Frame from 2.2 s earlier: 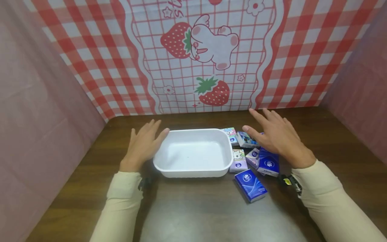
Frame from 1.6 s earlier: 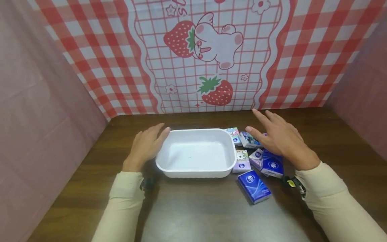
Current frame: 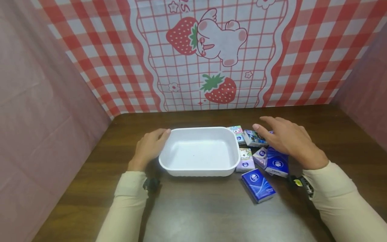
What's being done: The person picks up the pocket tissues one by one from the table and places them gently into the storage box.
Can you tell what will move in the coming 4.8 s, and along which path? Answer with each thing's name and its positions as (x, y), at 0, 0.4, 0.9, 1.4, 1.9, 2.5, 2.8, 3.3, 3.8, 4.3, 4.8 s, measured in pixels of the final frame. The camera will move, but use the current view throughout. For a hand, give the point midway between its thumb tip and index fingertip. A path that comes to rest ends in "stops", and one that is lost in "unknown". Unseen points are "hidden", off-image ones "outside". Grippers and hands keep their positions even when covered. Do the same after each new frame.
right hand: (261, 123) (263, 126) (265, 128) (267, 128) (269, 130) (270, 132) (271, 134) (272, 136) stops

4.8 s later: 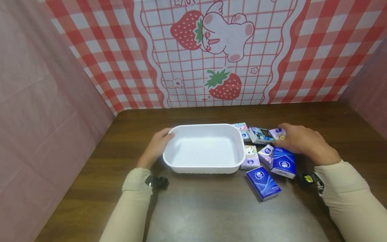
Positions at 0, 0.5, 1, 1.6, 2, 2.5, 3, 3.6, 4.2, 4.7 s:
lilac tissue pack with yellow cartoon: (279, 135) (280, 135) (279, 131) (279, 128) (277, 127) (272, 127) (267, 128) (263, 129) (258, 131) (255, 131)
right hand: (279, 136) (279, 136) (281, 132) (281, 128) (278, 127) (272, 127) (267, 127) (263, 128) (256, 129) (252, 130)

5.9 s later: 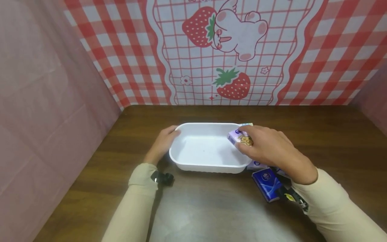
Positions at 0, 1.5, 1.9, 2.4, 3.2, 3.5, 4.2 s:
lilac tissue pack with yellow cartoon: (241, 138) (228, 153) (229, 156) stops
right hand: (241, 137) (228, 150) (228, 150) (233, 147) (246, 145) (251, 146) (254, 156)

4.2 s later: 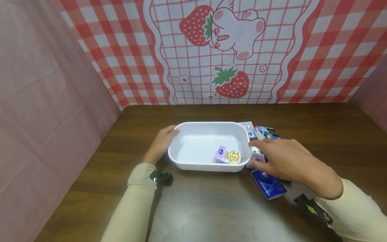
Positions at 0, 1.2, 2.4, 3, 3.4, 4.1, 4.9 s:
dark blue tissue pack: (268, 184) (269, 184) (272, 181) (269, 174) (265, 173) (255, 170) (245, 156)
dark blue tissue pack: hidden hidden hidden (300, 181) (302, 181) (297, 180) (291, 175)
right hand: (252, 155) (252, 160) (254, 159) (255, 156) (255, 156) (247, 157) (239, 147)

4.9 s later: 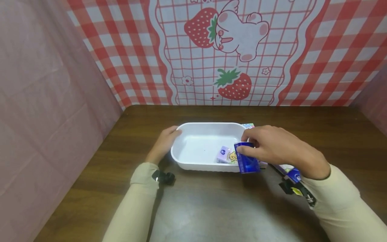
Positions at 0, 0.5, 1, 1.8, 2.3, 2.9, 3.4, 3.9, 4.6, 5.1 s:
dark blue tissue pack: (247, 157) (241, 148) (233, 142) (215, 145) (206, 149) (201, 151) stops
right hand: (241, 148) (239, 138) (234, 132) (218, 136) (211, 141) (209, 144) (208, 143) (210, 143) (222, 140) (234, 135)

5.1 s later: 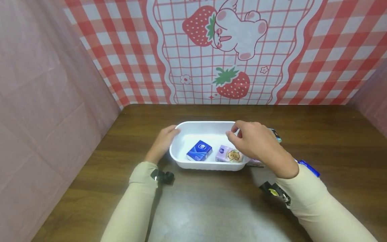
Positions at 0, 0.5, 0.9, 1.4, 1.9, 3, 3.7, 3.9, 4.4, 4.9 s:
right hand: (233, 134) (248, 132) (254, 130) (261, 130) (263, 133) (267, 133) stops

